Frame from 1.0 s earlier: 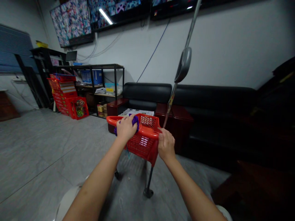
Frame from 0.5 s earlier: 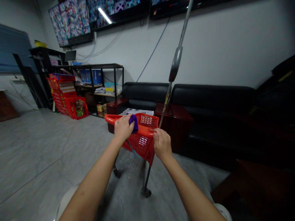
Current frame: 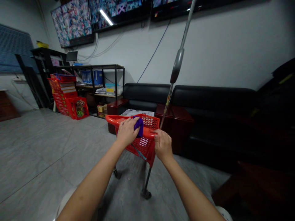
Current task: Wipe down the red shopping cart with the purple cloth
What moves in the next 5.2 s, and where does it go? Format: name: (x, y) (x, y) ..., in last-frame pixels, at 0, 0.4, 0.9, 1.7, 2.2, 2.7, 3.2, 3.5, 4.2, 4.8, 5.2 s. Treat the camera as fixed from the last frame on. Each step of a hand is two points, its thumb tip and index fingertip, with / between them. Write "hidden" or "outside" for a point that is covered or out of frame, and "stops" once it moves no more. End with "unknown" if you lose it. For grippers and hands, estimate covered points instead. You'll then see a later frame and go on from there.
red shopping cart: (141, 139) (139, 140) (141, 139) (148, 140) (151, 144) (154, 148) (155, 147) stops
purple cloth: (136, 126) (140, 130) (128, 127) (133, 132) (123, 131) (119, 130) (124, 135) (127, 134) (133, 137) (127, 136) (130, 137)
left hand: (139, 127)/(139, 118) (145, 131)/(147, 122) (131, 128)/(133, 121) (140, 135)/(141, 125) (130, 138)/(128, 128) (125, 135)/(119, 128) (129, 141)/(125, 135) (132, 140)/(134, 131) (143, 138)/(142, 131) (142, 133)/(140, 132) (147, 138)/(142, 135)
right hand: (156, 135)/(153, 133) (152, 135)/(150, 132) (138, 139)/(137, 130) (143, 139)/(146, 132) (137, 140)/(137, 132) (132, 140)/(131, 132) (132, 143)/(132, 133) (137, 146)/(139, 136) (145, 146)/(145, 139) (148, 147)/(147, 139) (148, 148)/(147, 140)

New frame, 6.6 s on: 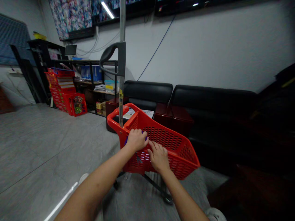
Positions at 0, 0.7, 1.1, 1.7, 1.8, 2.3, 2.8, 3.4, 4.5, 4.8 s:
red shopping cart: (152, 145) (151, 144) (148, 142) (147, 142) (148, 142) (146, 142) (142, 139) (139, 139) (136, 136) (137, 136)
purple cloth: (136, 139) (142, 141) (131, 138) (132, 137) (133, 139) (141, 140) (146, 145) (142, 145) stops
left hand: (147, 137)/(144, 135) (152, 139)/(148, 138) (145, 135)/(141, 135) (144, 134)/(140, 134) (146, 136)/(142, 136) (149, 138)/(145, 137) (154, 142)/(149, 141) (155, 142)/(150, 142) (150, 142)/(148, 140) (150, 144)/(148, 141)
right hand: (150, 149)/(149, 141) (156, 152)/(156, 144) (154, 153)/(156, 145) (152, 153)/(154, 144) (151, 154)/(154, 144) (164, 156)/(165, 149) (158, 156)/(159, 148) (154, 154)/(155, 147) (157, 152)/(154, 155) (156, 154)/(153, 156)

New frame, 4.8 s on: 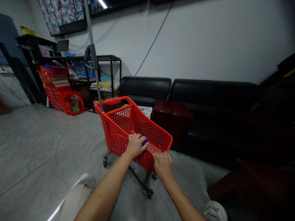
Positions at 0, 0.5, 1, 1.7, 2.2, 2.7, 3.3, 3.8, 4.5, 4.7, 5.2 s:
purple cloth: (140, 144) (143, 148) (138, 147) (125, 147) (127, 152) (117, 146) (112, 153) (112, 153) (119, 155) (120, 150) (127, 154)
left hand: (148, 143)/(146, 140) (151, 150)/(149, 147) (143, 147)/(142, 144) (132, 147)/(131, 146) (133, 149)/(133, 147) (126, 143)/(126, 144) (125, 149)/(124, 147) (125, 145)/(124, 144) (135, 150)/(133, 149) (128, 147)/(127, 144) (137, 151)/(136, 147)
right hand: (154, 154)/(151, 155) (151, 153)/(148, 149) (145, 155)/(145, 152) (138, 155)/(138, 153) (142, 157)/(144, 151) (137, 155)/(138, 152) (132, 157)/(136, 157) (136, 155)/(134, 154) (141, 158)/(138, 152) (145, 163)/(140, 154) (142, 163)/(140, 154)

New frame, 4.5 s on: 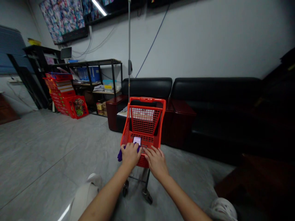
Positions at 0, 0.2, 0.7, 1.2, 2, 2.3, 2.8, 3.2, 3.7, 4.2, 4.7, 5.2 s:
red shopping cart: (143, 134) (143, 134) (143, 134) (145, 132) (148, 132) (147, 131) (150, 132) (152, 132) (155, 134) (158, 137) stops
purple cloth: (125, 153) (126, 148) (132, 152) (122, 145) (128, 151) (124, 149) (121, 150) (118, 151) (117, 146) (120, 143) (128, 141) (127, 140)
left hand: (140, 148)/(138, 147) (133, 146)/(132, 142) (142, 149)/(140, 145) (132, 143)/(132, 142) (139, 148)/(138, 146) (131, 146)/(132, 146) (131, 144)/(130, 143) (128, 140)/(127, 139) (126, 139)/(125, 137) (128, 139)/(126, 135) (135, 137)/(132, 137) (131, 136)/(128, 136)
right hand: (146, 155)/(143, 149) (150, 160)/(145, 151) (147, 160)/(145, 151) (143, 149)/(139, 145) (142, 152)/(141, 148) (143, 145)/(142, 141) (139, 144)/(139, 143) (140, 140)/(140, 141) (138, 140)/(138, 141) (148, 140)/(147, 140) (148, 141)/(146, 142) (158, 139)/(156, 137)

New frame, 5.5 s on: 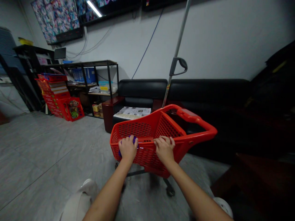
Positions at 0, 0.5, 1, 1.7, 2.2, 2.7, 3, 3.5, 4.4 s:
purple cloth: (129, 145) (129, 145) (137, 143) (139, 144) (143, 141) (154, 142) (140, 139) (145, 137) (154, 137)
left hand: (137, 139)/(134, 138) (138, 138)/(134, 137) (142, 139)/(139, 139) (146, 139)/(142, 139) (148, 138)/(145, 137) (162, 138)/(159, 137) (148, 135)/(145, 136) (149, 134)/(148, 135) (157, 134)/(158, 131)
right hand: (156, 141)/(153, 142) (151, 145)/(151, 139) (164, 145)/(164, 137) (163, 147)/(163, 140) (163, 148)/(163, 139) (165, 151)/(167, 141) (163, 149)/(165, 140) (173, 152)/(174, 140) (160, 156)/(159, 143)

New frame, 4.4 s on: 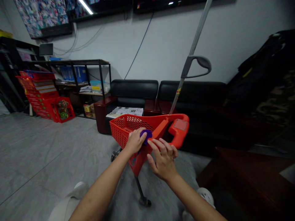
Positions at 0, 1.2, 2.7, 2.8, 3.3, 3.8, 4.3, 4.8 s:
red shopping cart: (146, 139) (148, 137) (152, 136) (151, 137) (151, 137) (151, 139) (152, 138) (149, 140)
purple cloth: (144, 136) (141, 134) (135, 133) (135, 132) (130, 130) (128, 128) (131, 129) (132, 127)
left hand: (147, 133)/(148, 130) (142, 129)/(145, 128) (146, 136)/(144, 126) (142, 132)/(139, 124) (137, 128)/(135, 122) (131, 125)/(129, 121) (138, 128)/(135, 121) (137, 127)/(134, 119)
right hand: (149, 153)/(148, 141) (161, 145)/(163, 131) (154, 140)/(152, 128) (152, 140)/(151, 129) (147, 143)/(147, 129) (157, 145)/(158, 131) (157, 145)/(157, 132) (157, 149)/(158, 134)

